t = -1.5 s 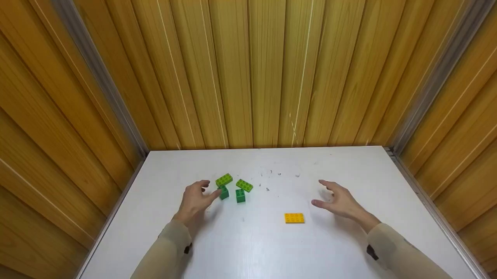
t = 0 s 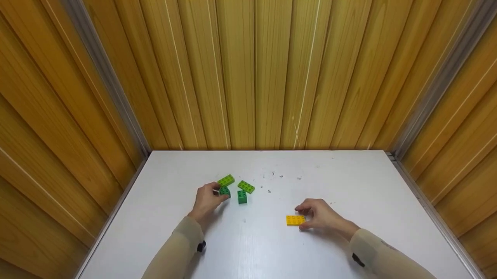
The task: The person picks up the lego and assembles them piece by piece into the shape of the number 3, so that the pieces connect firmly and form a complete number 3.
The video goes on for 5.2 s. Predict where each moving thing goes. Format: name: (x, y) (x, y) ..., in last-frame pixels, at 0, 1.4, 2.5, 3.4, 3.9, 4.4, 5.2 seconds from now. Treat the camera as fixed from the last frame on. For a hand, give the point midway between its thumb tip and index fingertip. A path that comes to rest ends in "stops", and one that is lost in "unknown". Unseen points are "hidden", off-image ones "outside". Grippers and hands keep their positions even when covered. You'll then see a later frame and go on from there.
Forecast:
dark green square lego brick: (224, 192) (225, 191) (234, 188) (247, 192) (255, 195) (261, 196) (271, 199)
left hand: (229, 194) (229, 192) (238, 190) (250, 194) (260, 197) (267, 198) (277, 201)

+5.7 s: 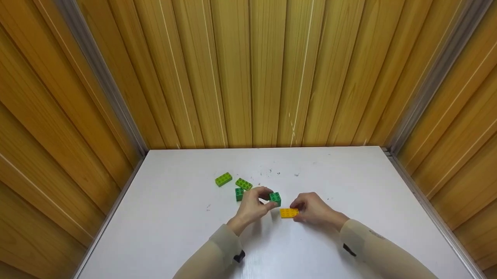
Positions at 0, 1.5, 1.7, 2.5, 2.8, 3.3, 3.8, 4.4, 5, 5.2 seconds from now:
dark green square lego brick: (275, 199) (291, 205) (293, 206) stops
left hand: (281, 201) (297, 208) (297, 209) (299, 212) (298, 214) (296, 217) (294, 215) (292, 203) (273, 184) (265, 181)

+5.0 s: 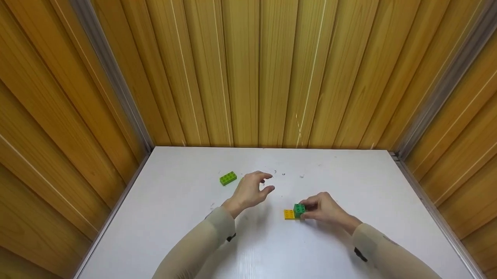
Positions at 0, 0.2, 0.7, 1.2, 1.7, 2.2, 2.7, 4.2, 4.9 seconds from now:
lime green flat lego plate: (228, 178) (228, 178) (228, 178) (228, 178) (228, 178) (228, 178) (229, 177) (242, 172) (254, 176)
left hand: (278, 185) (271, 182) (250, 175) (236, 172) (232, 175) (232, 178) (230, 181) (245, 176) (257, 180)

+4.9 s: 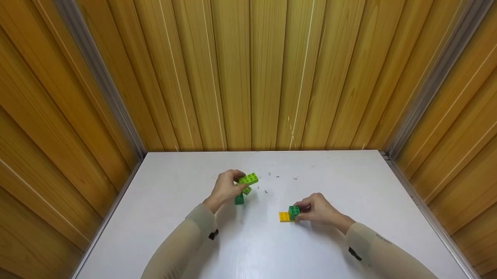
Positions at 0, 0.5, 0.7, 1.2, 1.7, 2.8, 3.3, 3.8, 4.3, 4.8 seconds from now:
lime green flat lego plate: (248, 180) (260, 187) (264, 188) (272, 195) (280, 200) (289, 205) stops
left hand: (252, 183) (263, 190) (267, 192) (275, 199) (284, 204) (292, 209) stops

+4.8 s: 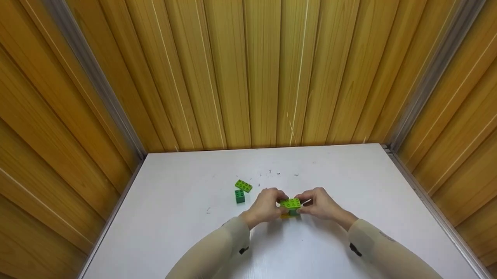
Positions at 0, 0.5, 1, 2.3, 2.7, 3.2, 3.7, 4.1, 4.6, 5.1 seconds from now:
dark green square lego brick: (240, 196) (240, 196) (240, 196) (240, 196) (240, 196) (239, 196) (241, 196) (243, 195) (249, 192) (255, 191)
left hand: (292, 208) (292, 207) (282, 202) (250, 195) (246, 196) (244, 197) (245, 198) (248, 197) (255, 195) (261, 193)

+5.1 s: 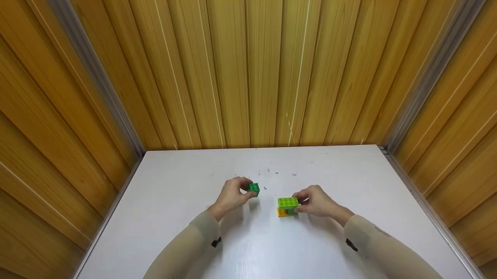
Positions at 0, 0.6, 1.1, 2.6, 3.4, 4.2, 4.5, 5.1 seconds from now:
dark green square lego brick: (254, 189) (262, 187) (271, 186) (292, 193) stops
left hand: (260, 191) (268, 189) (277, 188) (297, 197) (298, 199) stops
right hand: (297, 208) (297, 208) (297, 208) (298, 198) stops

